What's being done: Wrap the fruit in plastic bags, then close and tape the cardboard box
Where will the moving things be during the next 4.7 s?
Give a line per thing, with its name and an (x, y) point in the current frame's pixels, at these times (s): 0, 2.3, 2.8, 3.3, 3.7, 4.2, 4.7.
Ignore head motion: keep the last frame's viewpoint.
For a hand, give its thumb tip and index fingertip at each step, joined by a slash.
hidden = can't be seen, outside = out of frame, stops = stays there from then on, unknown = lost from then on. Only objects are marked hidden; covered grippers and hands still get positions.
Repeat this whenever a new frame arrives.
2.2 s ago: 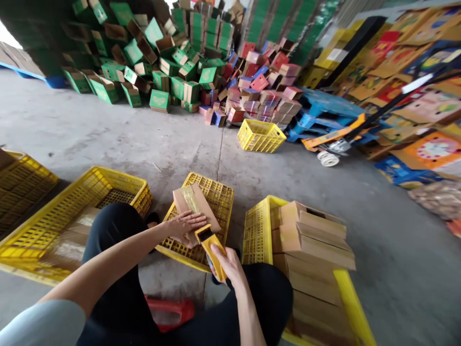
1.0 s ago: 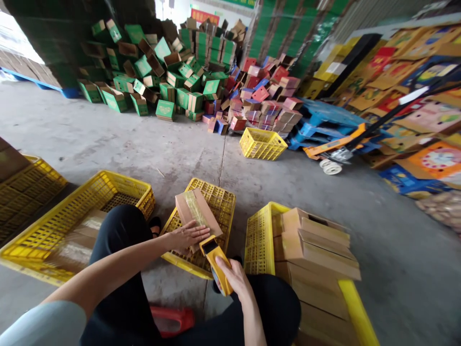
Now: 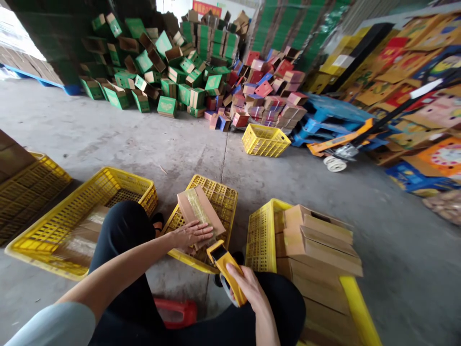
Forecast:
small brown cardboard box: (200, 215) (207, 246) (195, 231) (192, 227) (195, 226) (197, 224) (199, 225)
yellow tape dispenser: (228, 273) (238, 275) (217, 240) (225, 245) (227, 247) (227, 248) (234, 257)
left hand: (194, 252)/(212, 234) (187, 218)/(194, 220) (192, 241)/(203, 210) (189, 228)/(200, 213) (197, 237)/(210, 217) (195, 253)/(212, 220) (195, 260)/(214, 227)
right hand: (226, 260)/(227, 272) (236, 260)/(249, 275) (214, 227)/(221, 244) (220, 234)/(229, 247) (223, 235)/(232, 246) (225, 239)/(235, 248) (232, 245)/(239, 253)

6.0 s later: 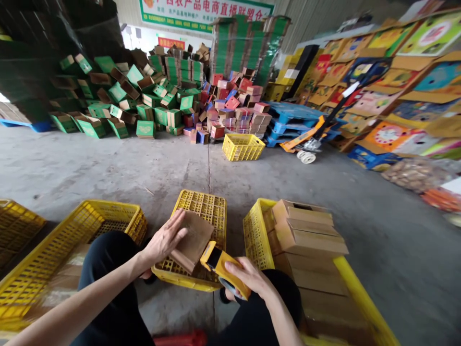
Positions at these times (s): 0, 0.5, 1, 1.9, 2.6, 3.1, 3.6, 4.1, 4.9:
small brown cardboard box: (189, 241) (194, 253) (199, 264) (193, 262) stops
yellow tape dispenser: (225, 270) (221, 263) (196, 261) (190, 260) (190, 260) (190, 260) (191, 259) (192, 260) (195, 259)
right hand: (225, 261)/(229, 267) (222, 254)/(225, 261) (192, 253)/(199, 264) (180, 250)/(187, 262) (182, 254)/(192, 262) (184, 252)/(193, 261) (185, 253)/(194, 261) (187, 254)/(197, 262) (190, 253)/(196, 262)

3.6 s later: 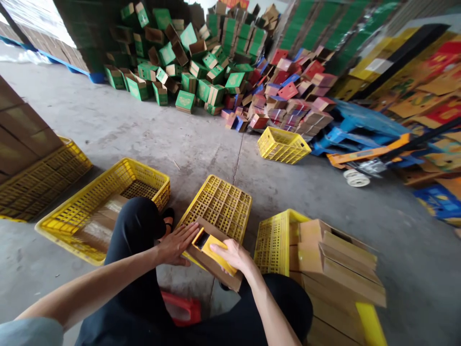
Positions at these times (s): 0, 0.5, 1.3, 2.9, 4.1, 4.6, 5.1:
yellow tape dispenser: (215, 252) (216, 253) (218, 253) (226, 262) (233, 263) (233, 262) (238, 269)
left hand: (188, 266)/(200, 229) (190, 265)/(200, 229) (191, 263)/(201, 229) (195, 271)/(209, 241) (209, 267)/(219, 237) (212, 264)/(221, 236) (210, 261)/(219, 234)
right hand: (212, 244)/(218, 255) (214, 246)/(220, 257) (216, 245)/(219, 255) (223, 257)/(230, 264) (231, 253)/(234, 267) (232, 252)/(235, 263) (236, 260)/(241, 272)

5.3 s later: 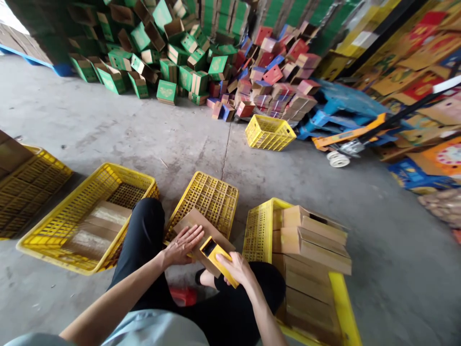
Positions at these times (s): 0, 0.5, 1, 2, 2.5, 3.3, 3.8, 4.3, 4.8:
small brown cardboard box: (204, 242) (202, 242) (201, 240) (203, 235) (202, 237) (201, 223) stops
yellow tape dispenser: (220, 260) (219, 260) (226, 266) (232, 271) (230, 272) (223, 261) (229, 270) (228, 274) (233, 278)
left hand: (196, 260)/(205, 233) (194, 266)/(207, 239) (194, 263)/(205, 238) (199, 264)/(211, 239) (202, 275)/(217, 247) (201, 261)/(213, 233) (201, 259)/(212, 232) (202, 269)/(217, 243) (202, 270)/(216, 244)
right hand: (218, 252)/(223, 261) (216, 249)/(221, 262) (225, 260)/(231, 270) (230, 261)/(235, 272) (228, 262)/(232, 272) (221, 250)/(223, 263) (228, 260)/(231, 273) (229, 265)/(232, 277) (230, 267)/(233, 283)

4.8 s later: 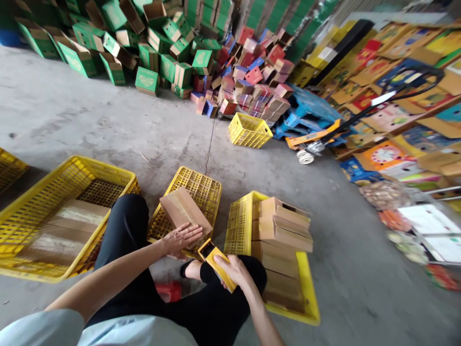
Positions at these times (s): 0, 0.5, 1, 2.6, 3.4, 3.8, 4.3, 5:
small brown cardboard box: (186, 218) (186, 220) (187, 218) (189, 231) (186, 231) (186, 231) (186, 231) (191, 233)
yellow tape dispenser: (218, 264) hidden hidden (204, 250) (199, 246) (199, 235) (196, 229) (190, 225)
left hand: (188, 261)/(202, 235) (190, 262)/(204, 236) (195, 253)/(201, 236) (187, 234)/(188, 233) (171, 221)/(169, 223) (167, 209)/(164, 212) (168, 205)/(165, 209) (170, 203)/(169, 203)

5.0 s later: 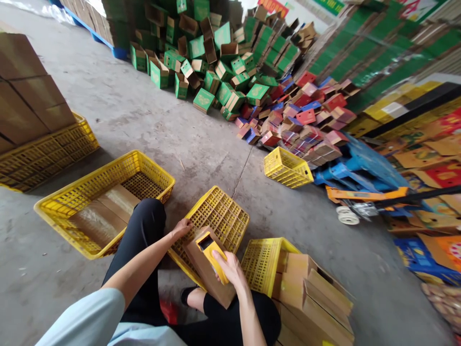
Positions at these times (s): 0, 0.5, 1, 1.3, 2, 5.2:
small brown cardboard box: (212, 266) (212, 266) (212, 266) (212, 268) (216, 269) (222, 286)
yellow tape dispenser: (214, 258) (215, 257) (214, 257) (214, 256) (213, 256) (223, 278)
left hand: (197, 223)/(195, 222) (195, 231)/(196, 234) (199, 224)/(200, 231) (197, 227)/(202, 231) (192, 256)/(205, 233) (200, 284)/(213, 251)
right hand: (214, 249)/(216, 259) (214, 249)/(216, 259) (214, 249)/(216, 259) (215, 249)/(217, 259) (214, 251)/(216, 259) (222, 267)/(221, 279)

